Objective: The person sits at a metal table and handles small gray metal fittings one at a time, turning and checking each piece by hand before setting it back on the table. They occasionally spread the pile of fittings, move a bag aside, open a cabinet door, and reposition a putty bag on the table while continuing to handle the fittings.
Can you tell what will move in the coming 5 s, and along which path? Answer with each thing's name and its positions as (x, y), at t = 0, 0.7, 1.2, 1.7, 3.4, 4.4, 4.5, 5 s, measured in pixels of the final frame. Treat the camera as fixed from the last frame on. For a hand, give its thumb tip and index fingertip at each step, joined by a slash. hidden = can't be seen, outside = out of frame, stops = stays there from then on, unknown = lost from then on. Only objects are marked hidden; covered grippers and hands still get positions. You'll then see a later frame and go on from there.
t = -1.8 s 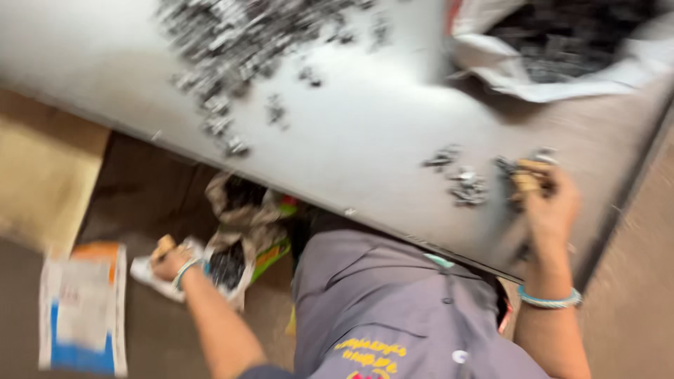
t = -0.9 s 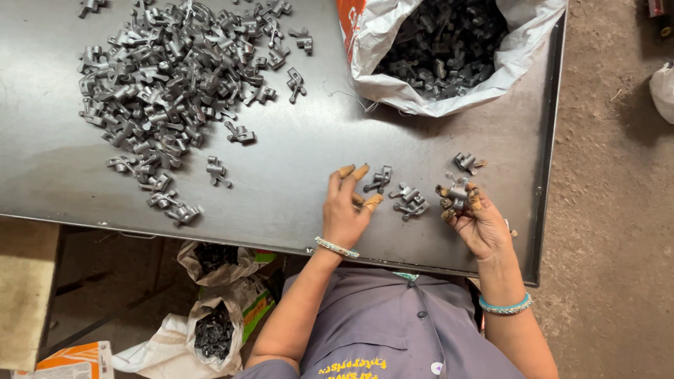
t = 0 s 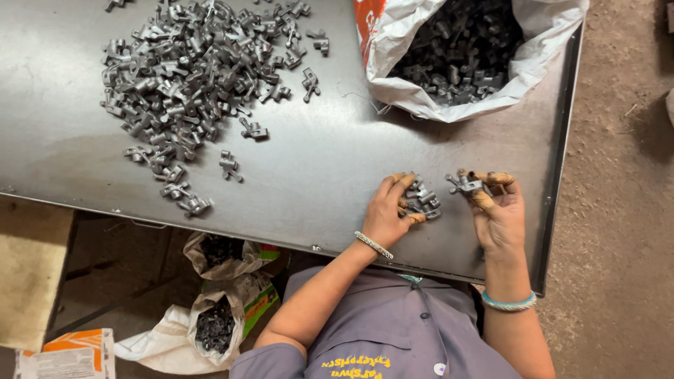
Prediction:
small gray metal fitting: (414, 187) (411, 183) (411, 183) (417, 179) (404, 190) (404, 190) (404, 190) (407, 200)
small gray metal fitting: (423, 196) (427, 197) (444, 192) (462, 192) hidden hidden hidden hidden
small gray metal fitting: (427, 207) (428, 213) (428, 213) (428, 213) hidden (429, 229) (434, 213) hidden
left hand: (420, 216)/(412, 175) (403, 224)/(397, 214) (396, 220)/(394, 199) (416, 215)/(421, 177) (172, 352)/(166, 352) (367, 190)/(359, 175) (374, 196)/(367, 180) (367, 195)/(358, 179)
right hand: (477, 193)/(493, 177) (452, 209)/(454, 193) (451, 196)/(456, 185) (468, 196)/(473, 183) unknown

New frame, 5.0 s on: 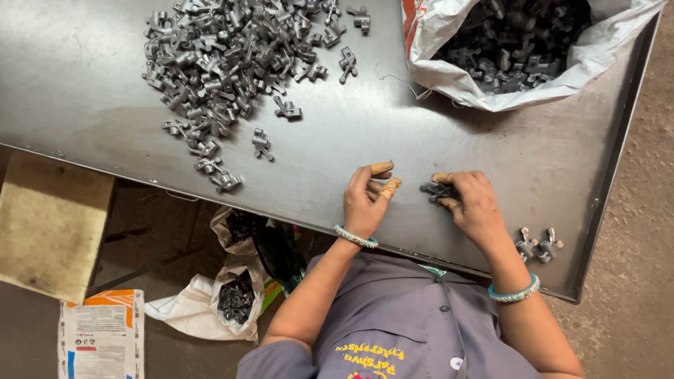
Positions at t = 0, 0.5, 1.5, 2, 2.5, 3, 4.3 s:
pile of gray metal fittings: (223, 61) (223, 61) (187, 32) (226, 46) (246, 76) (213, 19) (183, 83)
small gray metal fitting: (437, 191) (456, 195) hidden hidden hidden hidden hidden
left hand: (396, 183)/(388, 166) (393, 187)/(387, 170) (223, 166)/(174, 93) (270, 167)/(237, 108) (323, 173)/(312, 141) outside (167, 54)/(121, 9)
right hand: (447, 201)/(439, 180) (471, 199)/(465, 188) (238, 69)/(234, 27) (263, 93)/(260, 58) (342, 123)/(342, 92) outside (176, 58)/(164, 20)

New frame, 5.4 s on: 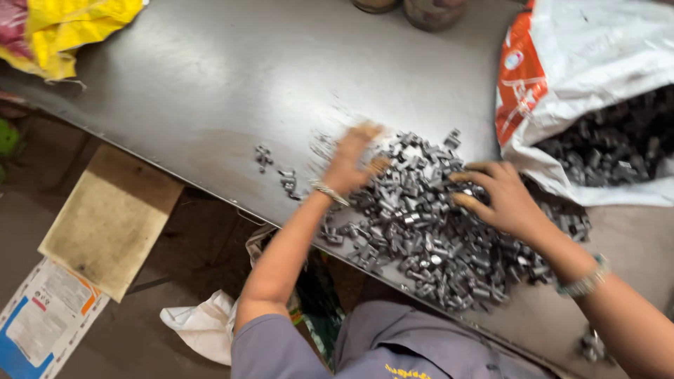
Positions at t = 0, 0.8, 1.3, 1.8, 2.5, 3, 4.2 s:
pile of gray metal fittings: (437, 221) (449, 217) (468, 211) (478, 206) (473, 199) stops
small gray metal fitting: hidden hidden hidden hidden (481, 295) (505, 291) hidden
left hand: (382, 163)/(377, 129) (359, 247)/(340, 193) (391, 245)/(381, 194) (405, 218)/(405, 172) (464, 265)/(468, 249) (490, 291)/(492, 278) (489, 260)/(500, 252)
right hand: (459, 203)/(457, 181) (461, 310)/(448, 285) (489, 309)/(474, 281) (496, 299)/(492, 269) (502, 303)/(499, 288) (523, 302)/(518, 281) (554, 281)/(564, 264)

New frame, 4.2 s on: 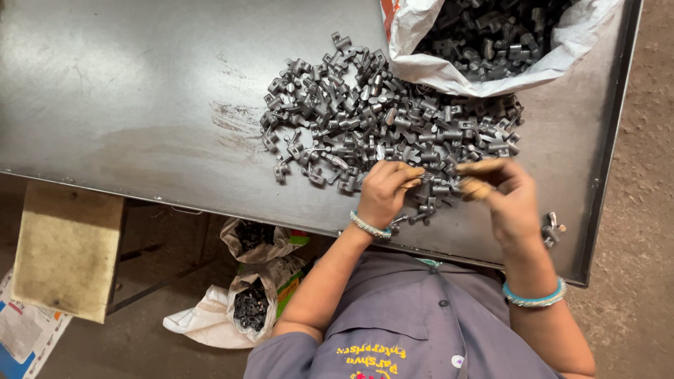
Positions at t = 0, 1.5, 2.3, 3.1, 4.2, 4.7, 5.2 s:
small gray metal fitting: (443, 186) (447, 204) (475, 221) hidden hidden hidden hidden
small gray metal fitting: (423, 214) (423, 214) (423, 214) (441, 216) hidden hidden hidden
small gray metal fitting: hidden hidden hidden hidden (423, 194) (427, 199) (419, 208)
left hand: (411, 180)/(419, 168) (400, 240)/(397, 213) (414, 213)/(413, 198) (415, 216)/(412, 197) (397, 203)/(389, 186) (407, 204)/(410, 177) (401, 207)/(400, 196)
right hand: (473, 181)/(480, 161) (441, 218)/(442, 197) (490, 223)/(480, 211) (443, 225)/(445, 202) (434, 202)/(438, 181) (448, 211)/(454, 198) (436, 215)/(432, 202)

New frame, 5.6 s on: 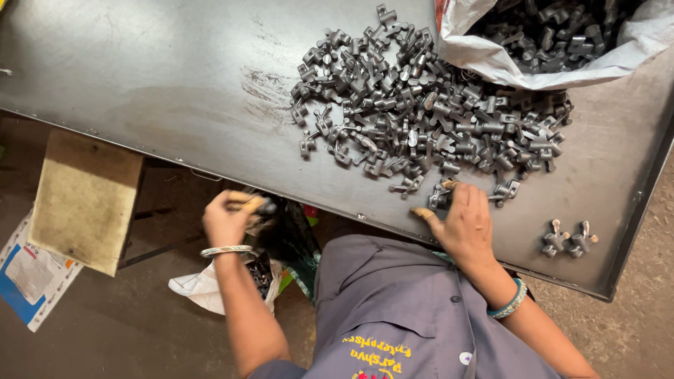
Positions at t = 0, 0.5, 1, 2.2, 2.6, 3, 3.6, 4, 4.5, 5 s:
small gray metal fitting: (440, 196) (447, 204) (454, 213) hidden hidden hidden hidden hidden hidden hidden
small gray metal fitting: hidden hidden hidden (464, 184) (470, 191) (459, 206) hidden hidden hidden hidden
small gray metal fitting: hidden hidden hidden hidden hidden hidden (409, 167) (464, 185) (490, 202) hidden
small gray metal fitting: hidden hidden hidden hidden hidden hidden (403, 184) (421, 188) (440, 194) (440, 192)
left hand: (261, 200)/(251, 198) (211, 222)/(202, 225) (287, 163)/(282, 155) (218, 283)/(214, 290) (217, 205)/(208, 208) (388, 183)/(378, 149) (403, 203)/(391, 155) (420, 211)/(411, 177) (438, 215)/(431, 186) (434, 206)/(425, 181)
right hand: (421, 210)/(451, 188) (447, 219)/(465, 202) (472, 217)/(466, 204) (465, 201)/(469, 188) (481, 197)/(485, 182) (469, 211)/(462, 195) (430, 176)/(416, 153) (471, 201)/(485, 179) (487, 183)/(488, 180) (463, 160)/(469, 140)

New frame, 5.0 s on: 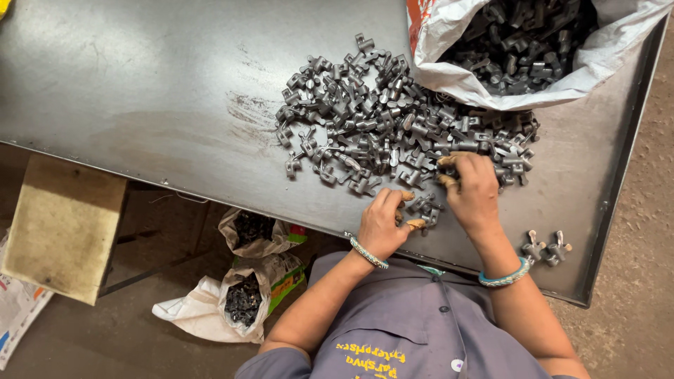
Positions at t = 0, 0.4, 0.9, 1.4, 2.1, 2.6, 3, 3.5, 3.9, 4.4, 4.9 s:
small gray metal fitting: (424, 208) (425, 205) (425, 205) (425, 205) (425, 205) (418, 203) (453, 212) hidden hidden hidden hidden
small gray metal fitting: (448, 172) (442, 206) (442, 224) (425, 231) (439, 237) hidden hidden hidden hidden hidden hidden
small gray metal fitting: hidden hidden hidden (403, 177) (404, 179) (405, 177) (414, 184) (438, 216) hidden hidden hidden
small gray metal fitting: hidden hidden hidden hidden hidden hidden hidden hidden (425, 201) (445, 207) (440, 220)
left hand: (419, 222)/(410, 199) (423, 213)/(422, 192) (424, 221)/(415, 213) (393, 202)/(409, 175) (396, 201)/(409, 178) (391, 198)/(408, 172) (407, 200)/(415, 178) (421, 217)/(426, 200) (404, 207)/(405, 185) (426, 216)/(423, 195) (422, 212)/(413, 203)
right hand: (444, 178)/(448, 160) (454, 204)/(452, 196) (451, 222)/(452, 207) (435, 239)/(434, 218) (449, 231)/(443, 224) (434, 220)/(415, 200) (462, 219)/(469, 204) (457, 225)/(459, 221) (432, 205)/(443, 184) (467, 210)/(473, 197) (445, 225)/(444, 212)

